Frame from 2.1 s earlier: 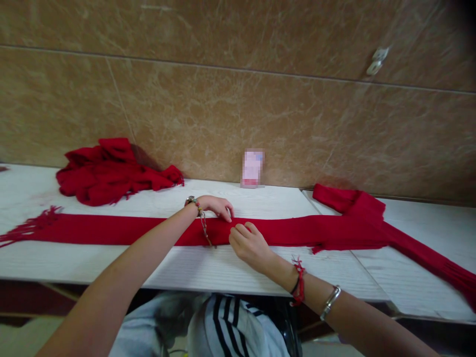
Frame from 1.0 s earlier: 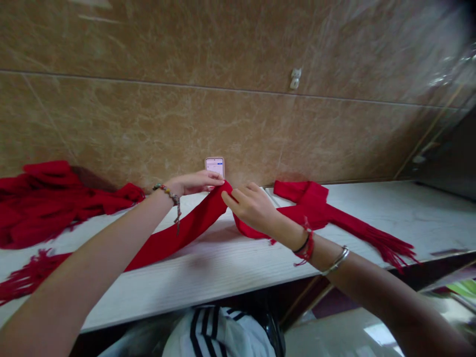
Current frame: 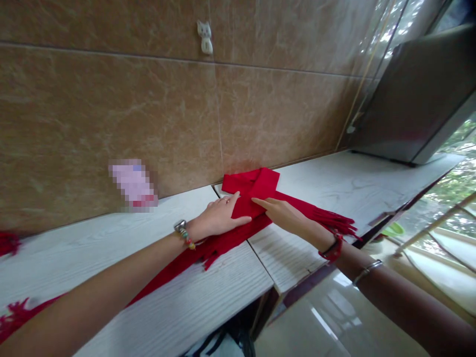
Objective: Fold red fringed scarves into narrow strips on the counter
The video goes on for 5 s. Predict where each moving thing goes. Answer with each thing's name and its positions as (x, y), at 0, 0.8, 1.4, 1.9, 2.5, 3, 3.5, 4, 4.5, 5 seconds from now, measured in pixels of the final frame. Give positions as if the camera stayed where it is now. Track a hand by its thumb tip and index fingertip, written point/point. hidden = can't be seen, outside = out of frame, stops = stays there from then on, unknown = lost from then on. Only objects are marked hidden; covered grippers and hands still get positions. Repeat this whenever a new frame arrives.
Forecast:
red fringed scarf: (231, 236) (192, 248) (184, 261) (178, 270) (141, 271) (154, 264) (147, 272) (157, 267) (152, 269) (157, 267)
left hand: (248, 219)/(241, 196) (172, 241)/(196, 215) (161, 264)/(195, 238) (186, 256)/(192, 229) (186, 255)/(191, 231) (67, 299)/(86, 271) (10, 318)/(34, 293) outside/(11, 314) outside outside
right hand: (269, 209)/(252, 198) (229, 202)/(217, 192) (253, 221)/(236, 210) (225, 223)/(217, 205) (236, 218)/(228, 211) (70, 338)/(68, 306) (89, 330)/(68, 316) (83, 339)/(67, 325) (75, 348)/(63, 333) (73, 349)/(63, 333)

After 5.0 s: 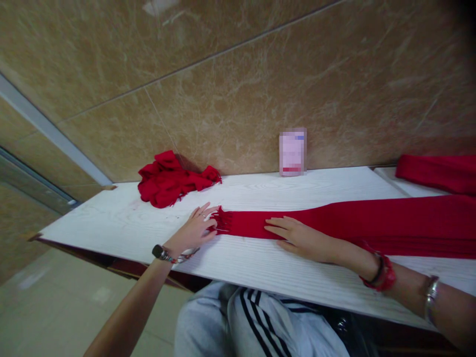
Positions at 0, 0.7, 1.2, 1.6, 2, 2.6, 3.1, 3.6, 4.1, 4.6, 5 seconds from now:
red fringed scarf: (331, 220) (342, 220) (342, 220) (344, 219) (338, 221) (344, 219) (342, 220) (344, 224) (306, 222) (317, 208) (316, 209)
left hand: (215, 233)/(214, 232) (206, 211)/(206, 215) (209, 209)/(207, 212) (217, 216)/(224, 217) (217, 228)/(225, 228) (216, 228)/(224, 230) (214, 237)/(221, 237) (247, 205)/(253, 206) (317, 213)/(313, 213) (294, 210)/(292, 211) (284, 211)/(283, 210)
right hand: (275, 242)/(263, 230) (276, 242)/(263, 229) (275, 242)/(263, 229) (275, 241)/(263, 229) (275, 242)/(263, 230) (276, 242)/(263, 229) (275, 241)/(263, 229) (286, 243)/(273, 231) (322, 236)/(309, 226) (300, 233)/(285, 223) (289, 228)/(288, 229)

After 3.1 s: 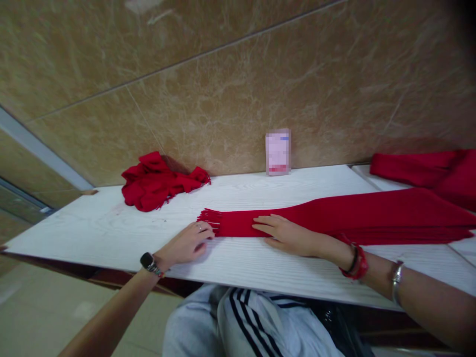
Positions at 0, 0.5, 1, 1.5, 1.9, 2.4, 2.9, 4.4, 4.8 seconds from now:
red fringed scarf: (324, 216) (325, 220) (292, 220) (301, 206) (300, 207) (319, 181) (387, 206) (388, 208) (394, 210)
left hand: (202, 240)/(210, 239) (235, 205)/(241, 206) (301, 210)/(298, 211) (280, 209)/(279, 209) (271, 210)/(271, 209) (315, 151)/(314, 146) (400, 218)/(383, 177) (355, 215)/(374, 207) (388, 199)/(387, 193)
right hand: (263, 240)/(251, 229) (272, 242)/(261, 230) (306, 232)/(295, 224) (286, 231)/(272, 222) (275, 226)/(275, 227) (349, 172)/(321, 160) (449, 204)/(407, 186) (458, 212)/(415, 188) (423, 183)/(402, 168)

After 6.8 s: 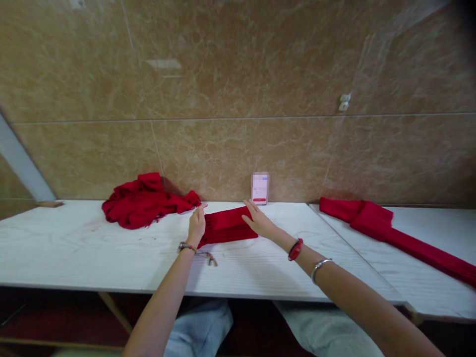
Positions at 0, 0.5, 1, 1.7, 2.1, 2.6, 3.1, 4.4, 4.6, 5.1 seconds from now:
red fringed scarf: (227, 225) (221, 226) (223, 227) (225, 229) (221, 232) (235, 219) (246, 224) (239, 220) (236, 220) (229, 219)
left hand: (201, 208)/(209, 205) (206, 194)/(214, 202) (204, 194)/(212, 203) (216, 209)/(214, 216) (217, 210)/(217, 211) (209, 197)/(215, 198) (230, 216)/(230, 210) (271, 232)/(273, 226) (265, 233)/(268, 227) (258, 235)/(264, 231)
right hand: (243, 217)/(243, 202) (226, 228)/(222, 221) (225, 223)/(220, 222) (227, 219)/(219, 217) (223, 226)/(216, 224) (257, 189)/(251, 187) (301, 216)/(303, 208) (312, 221)/(306, 223) (299, 216)/(292, 217) (309, 224)/(304, 226)

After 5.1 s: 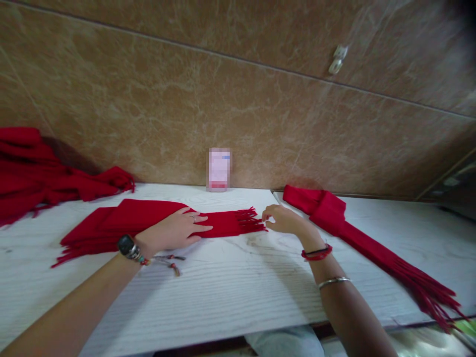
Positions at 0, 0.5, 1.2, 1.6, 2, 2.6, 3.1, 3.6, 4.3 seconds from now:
right hand: (267, 220)/(262, 222) (264, 218)/(259, 221) (269, 213)/(263, 216) (254, 216)/(249, 218) (247, 216)/(241, 217) (254, 223)/(250, 228) (250, 221)/(243, 224) (252, 221)/(245, 221) (260, 225)/(257, 230)

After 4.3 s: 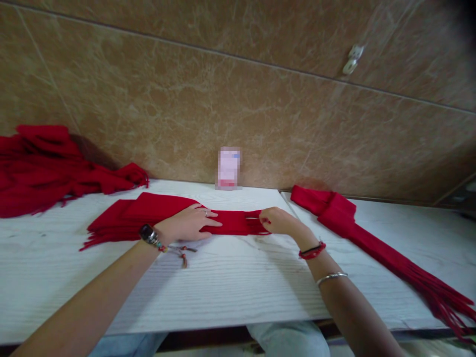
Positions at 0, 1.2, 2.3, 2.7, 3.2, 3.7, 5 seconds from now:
left hand: (211, 234)/(222, 227) (207, 227)/(215, 222) (207, 217)/(209, 216) (200, 209)/(201, 215) (197, 225)/(200, 231) (198, 224)/(201, 229) (206, 224)/(207, 226)
right hand: (267, 223)/(265, 228) (241, 228)/(240, 228) (240, 220)/(238, 223) (248, 211)/(240, 214) (243, 229)/(234, 234) (240, 237)/(233, 237) (246, 230)/(227, 228)

